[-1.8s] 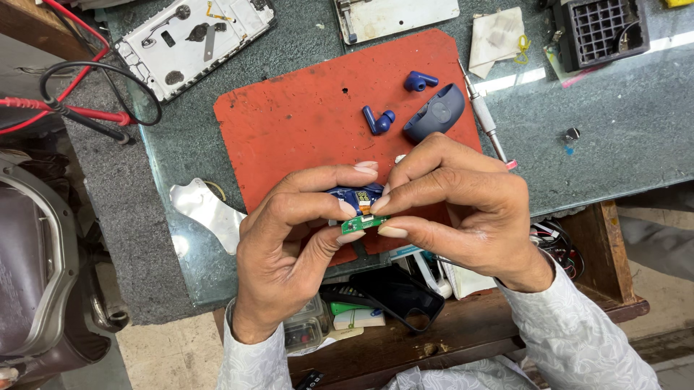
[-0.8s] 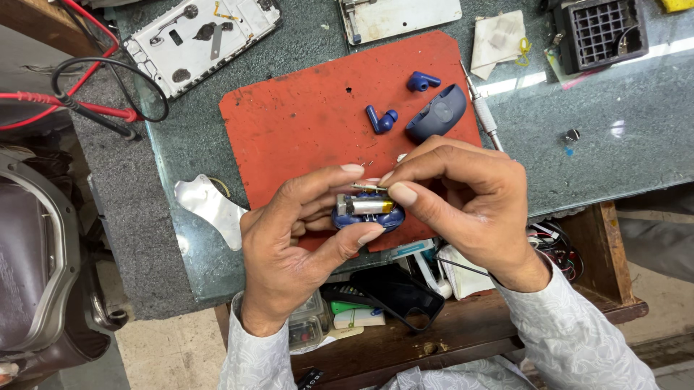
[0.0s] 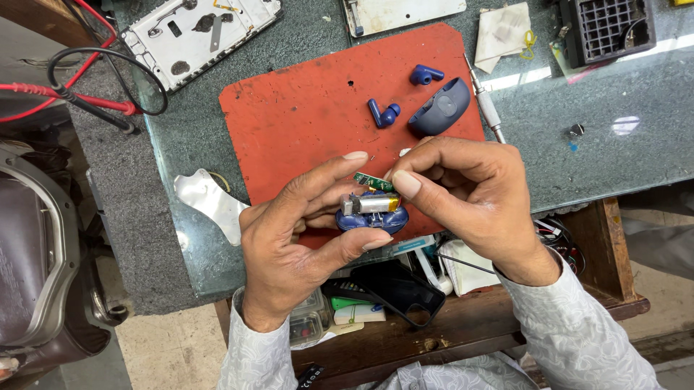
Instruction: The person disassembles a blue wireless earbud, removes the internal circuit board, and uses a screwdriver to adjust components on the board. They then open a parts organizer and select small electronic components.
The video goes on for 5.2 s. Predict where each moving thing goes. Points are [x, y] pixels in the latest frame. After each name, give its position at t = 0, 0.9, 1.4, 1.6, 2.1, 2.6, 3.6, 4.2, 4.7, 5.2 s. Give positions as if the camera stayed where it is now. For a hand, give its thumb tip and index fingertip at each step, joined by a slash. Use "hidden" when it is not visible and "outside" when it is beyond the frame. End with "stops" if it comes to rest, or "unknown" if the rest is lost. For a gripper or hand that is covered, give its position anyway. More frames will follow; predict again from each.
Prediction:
blue earbud case insert with green circuit board: [371, 210] [362, 193] [357, 195] [358, 197] [359, 191] [362, 197] [364, 222] [378, 233] [389, 229] [390, 224]
left hand: [381, 235]/[353, 157] [372, 215]/[350, 157] [365, 214]/[346, 159] [368, 221]/[349, 165] [351, 219]/[347, 155] [346, 207]/[353, 163] [367, 247]/[346, 186] [366, 247]/[364, 206] [371, 252]/[372, 205] [377, 252]/[381, 199]
right hand: [405, 181]/[399, 180] [397, 191]/[393, 170] [389, 201]/[388, 166] [390, 206]/[392, 160] [384, 216]/[405, 174] [378, 226]/[450, 221] [398, 230]/[400, 193] [402, 240]/[404, 201] [405, 238]/[410, 201] [407, 234]/[417, 197]

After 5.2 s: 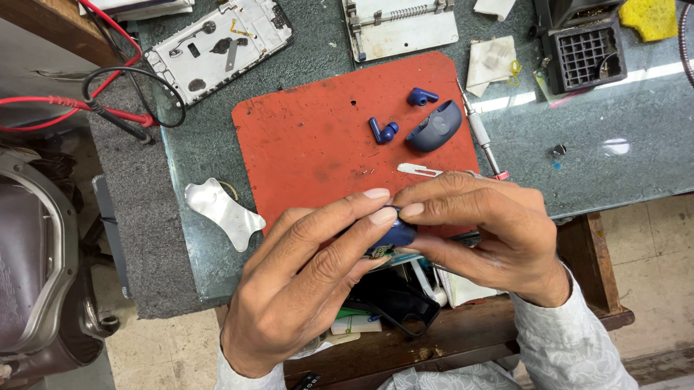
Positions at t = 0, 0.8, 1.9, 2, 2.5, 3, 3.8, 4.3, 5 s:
blue earbud case insert with green circuit board: [394, 233] [398, 236] [400, 249] [411, 239] [407, 246] [404, 250] [407, 267] stops
left hand: [381, 258]/[388, 208] [382, 258]/[392, 212] [370, 266]/[388, 187] [374, 261]/[379, 192] [378, 253]/[376, 217] [375, 256]/[373, 225] [379, 268]/[375, 239] [380, 267]/[373, 243] [381, 268]/[372, 247]
right hand: [408, 244]/[418, 208] [411, 246]/[423, 209] [404, 255]/[412, 224] [404, 253]/[423, 217] [396, 250]/[419, 222] [391, 256]/[411, 231] [385, 275]/[398, 253] [380, 284]/[397, 253] [379, 291]/[397, 253]

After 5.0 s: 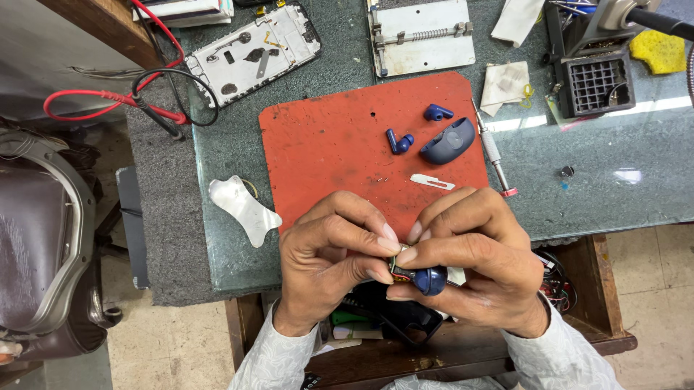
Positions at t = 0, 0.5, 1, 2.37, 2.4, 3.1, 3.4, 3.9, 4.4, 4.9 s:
blue earbud case insert with green circuit board: [419, 275] [419, 276] [419, 276] [403, 275] [403, 274] [403, 276] [404, 275] [403, 280] stops
left hand: [391, 272]/[384, 252] [392, 274]/[384, 251] [392, 272]/[384, 251] [389, 299]/[376, 257] [390, 299]/[376, 256] [389, 293]/[378, 257] [389, 295]/[378, 255] [386, 294]/[377, 256] [392, 299]/[384, 261] [388, 294]/[380, 257]
right hand: [389, 293]/[408, 257] [391, 294]/[410, 258] [389, 293]/[409, 259] [391, 285]/[405, 271] [389, 285]/[403, 269] [385, 291]/[403, 269] [390, 286]/[416, 260] [379, 296]/[397, 260] [378, 304]/[413, 263] [376, 306]/[405, 262]

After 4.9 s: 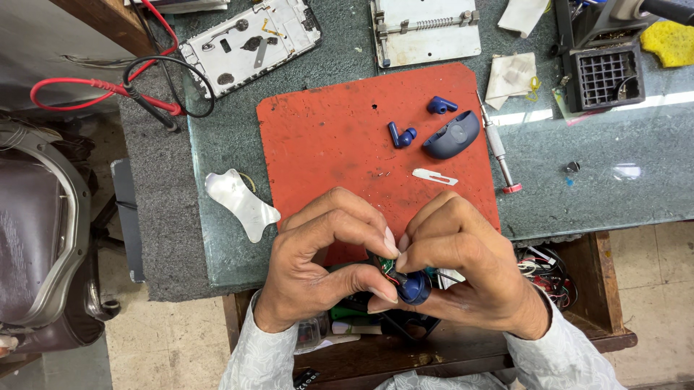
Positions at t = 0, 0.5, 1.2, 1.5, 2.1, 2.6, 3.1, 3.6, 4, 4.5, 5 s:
blue earbud case insert with green circuit board: [406, 282] [407, 283] [405, 284] [407, 278] [422, 233] [402, 213] [373, 209] [376, 210] [374, 212] [371, 219] [371, 217]
silver precision screwdriver with red cap: [494, 140] [494, 140] [494, 140] [494, 140] [494, 140] [494, 140] [494, 140] [494, 140] [505, 140] [541, 183] [485, 164]
left hand: [389, 293]/[381, 254] [392, 294]/[382, 255] [391, 297]/[383, 259] [390, 286]/[384, 252] [399, 247]/[401, 210] [383, 236]/[373, 189] [363, 231]/[367, 198] [374, 225]/[369, 207] [380, 230]/[368, 212] [363, 229]/[363, 214] [363, 226]/[362, 217]
right hand: [376, 304]/[407, 260] [377, 309]/[405, 264] [376, 314]/[417, 264] [380, 311]/[423, 259] [402, 268]/[450, 211] [397, 234]/[419, 190] [474, 173]/[502, 170] [484, 178]/[513, 149] [501, 176]/[523, 149] [551, 182]/[574, 185] [453, 181]/[512, 124]

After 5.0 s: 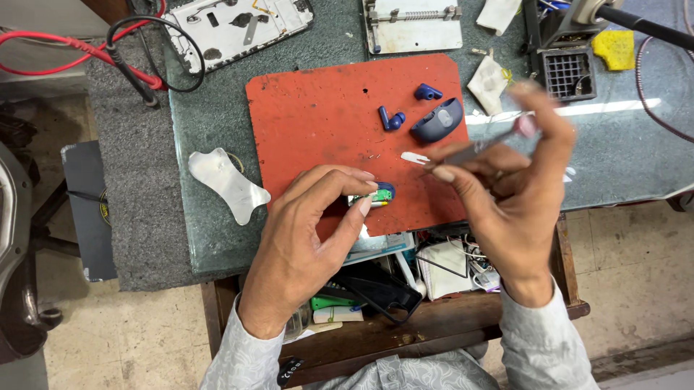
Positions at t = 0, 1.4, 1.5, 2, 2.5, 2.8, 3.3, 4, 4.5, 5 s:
silver precision screwdriver with red cap: [477, 146] [472, 193] [470, 198] [465, 200] [458, 199] [456, 199] [455, 202] [443, 205] [401, 189] [410, 186]
right hand: [448, 162]/[506, 107] [449, 191]/[521, 171] [447, 192]/[515, 177] [440, 194]/[500, 185] [433, 195]/[492, 186] [433, 194]/[486, 186] [433, 198]/[485, 190] [420, 202]/[474, 186] [416, 196]/[398, 149] [404, 196]/[403, 149]

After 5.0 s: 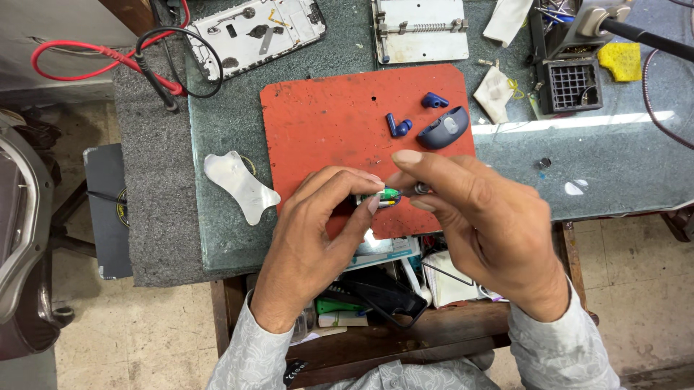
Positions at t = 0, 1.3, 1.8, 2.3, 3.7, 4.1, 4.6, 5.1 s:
blue earbud case insert with green circuit board: [382, 197] [384, 194] [385, 194] [383, 195] [373, 200] [371, 198] [390, 179] [389, 176]
silver precision screwdriver with red cap: [419, 188] [426, 188] [429, 183] [426, 190] [436, 153] [432, 155] [483, 152] [469, 155]
left hand: [380, 201]/[377, 192] [378, 201]/[378, 191] [381, 204]/[381, 190] [379, 203]/[378, 190] [377, 206]/[385, 173] [383, 230]/[364, 183] [399, 195]/[388, 165] [404, 187]/[395, 163]
right hand: [413, 199]/[413, 153] [423, 198]/[428, 163] [414, 197]/[427, 155] [425, 196]/[441, 169] [426, 159]/[472, 132] [422, 159]/[462, 136] [469, 153]/[522, 130] [452, 155]/[500, 133]

